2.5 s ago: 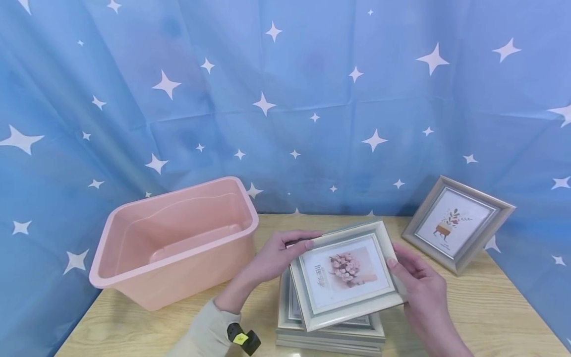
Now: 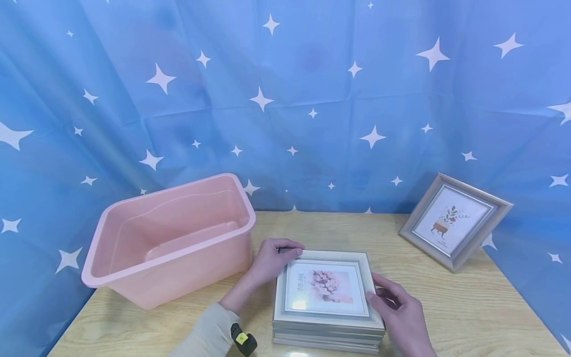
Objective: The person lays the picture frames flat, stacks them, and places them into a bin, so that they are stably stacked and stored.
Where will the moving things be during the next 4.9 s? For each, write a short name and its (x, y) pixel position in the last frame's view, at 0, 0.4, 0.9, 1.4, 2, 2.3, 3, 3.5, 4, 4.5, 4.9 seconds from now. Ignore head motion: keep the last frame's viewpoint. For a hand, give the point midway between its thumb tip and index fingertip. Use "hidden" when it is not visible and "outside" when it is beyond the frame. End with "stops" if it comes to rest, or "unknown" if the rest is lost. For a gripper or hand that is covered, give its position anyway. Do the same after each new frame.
silver picture frame with deer print: (453, 221) (453, 221) (453, 221) (453, 221) (453, 221) (451, 220) (444, 225) (447, 228) (444, 219) (437, 218) (424, 211)
left hand: (309, 250) (308, 250) (307, 249) (306, 248) (306, 249) (306, 248) (306, 249) (307, 249) (309, 247) (311, 237) (317, 227)
right hand: (378, 284) (382, 277) (453, 221) (480, 184) (490, 184) (486, 186) (477, 190) (491, 194) (496, 192) (493, 190) (484, 186)

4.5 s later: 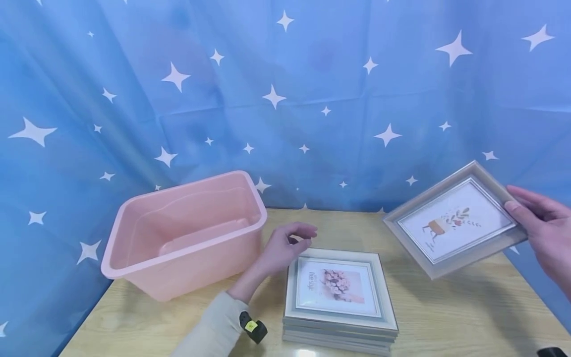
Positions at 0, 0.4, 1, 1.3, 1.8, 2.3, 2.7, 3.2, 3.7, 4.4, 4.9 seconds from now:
silver picture frame with deer print: (455, 220) (441, 213) (394, 237) (374, 245) (364, 254) (361, 255) (358, 256) (361, 253) (360, 252) (360, 248) (356, 253)
left hand: (322, 236) (328, 226) (334, 198) (349, 195) (361, 201) (360, 207) (357, 211) (347, 217) (339, 224) (331, 225) (326, 224)
right hand: (517, 192) (507, 187) (451, 203) (425, 207) (411, 213) (408, 213) (406, 216) (408, 217) (409, 217) (416, 221) (410, 234)

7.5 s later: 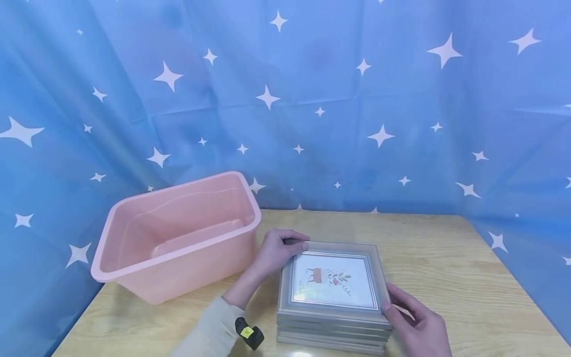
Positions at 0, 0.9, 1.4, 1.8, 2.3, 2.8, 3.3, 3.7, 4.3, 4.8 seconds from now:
pink plastic bin: (178, 237) (178, 237) (178, 237) (178, 237) (178, 237) (182, 237) (188, 236) (202, 231) (228, 223) (251, 217)
left hand: (315, 243) (308, 226) (252, 229) (167, 217) (130, 228) (120, 234) (127, 231) (145, 226) (174, 215) (200, 206)
right hand: (391, 293) (388, 240) (334, 212) (286, 199) (254, 206) (245, 203) (253, 202) (266, 199) (289, 194) (312, 193)

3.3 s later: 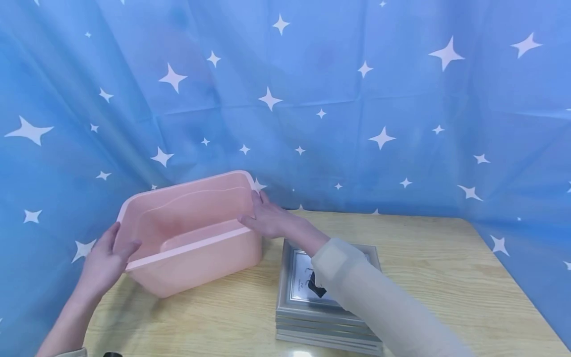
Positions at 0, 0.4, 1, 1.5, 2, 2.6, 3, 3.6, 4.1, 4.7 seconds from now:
pink plastic bin: (189, 234) (203, 229) (228, 222) (252, 216) (270, 214) (293, 213) (306, 212) (321, 211) stops
left hand: (131, 228) (148, 224) (176, 214) (201, 205) (219, 200) unknown
right hand: (254, 202) (266, 199) (290, 195) (312, 194) (329, 195) (354, 197) (368, 197) (385, 199) (390, 200) (416, 209)

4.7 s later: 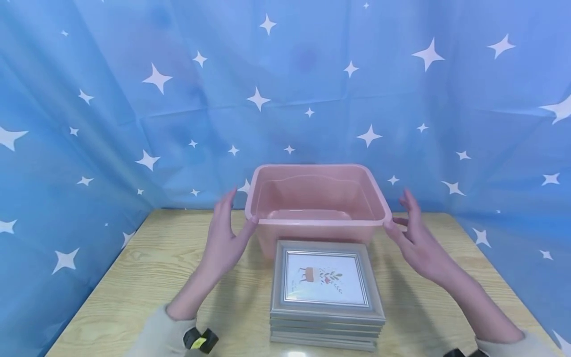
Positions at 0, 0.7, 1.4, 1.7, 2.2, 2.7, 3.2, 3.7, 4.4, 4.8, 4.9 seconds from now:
left hand: (253, 202) (264, 256) (291, 268) (293, 269) (294, 264) (295, 264) (295, 265) (293, 265) (292, 268) (290, 274) (290, 274)
right hand: (404, 205) (387, 261) (368, 268) (365, 268) (366, 269) (366, 268) (366, 268) (366, 267) (370, 274) (373, 281) (373, 281)

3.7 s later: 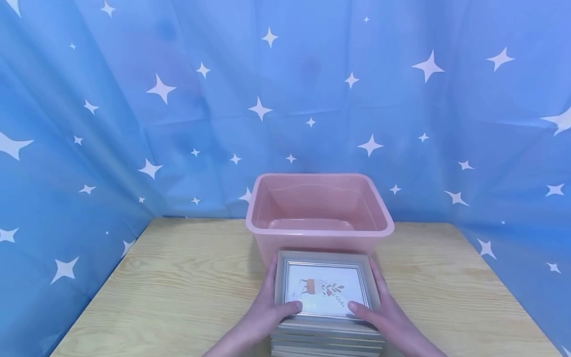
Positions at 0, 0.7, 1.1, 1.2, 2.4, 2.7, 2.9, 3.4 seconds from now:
silver picture frame with deer print: (327, 291) (326, 295) (325, 301) (325, 301) (333, 285) (337, 280) (339, 274) (338, 246)
stack of picture frames: (327, 322) (326, 324) (325, 325) (325, 324) (333, 299) (337, 293) (339, 285) (339, 257)
left hand: (294, 276) (293, 280) (290, 286) (290, 285) (288, 270) (290, 266) (289, 260) (289, 232)
right hand: (368, 279) (373, 286) (376, 293) (376, 294) (393, 282) (401, 278) (404, 270) (403, 246)

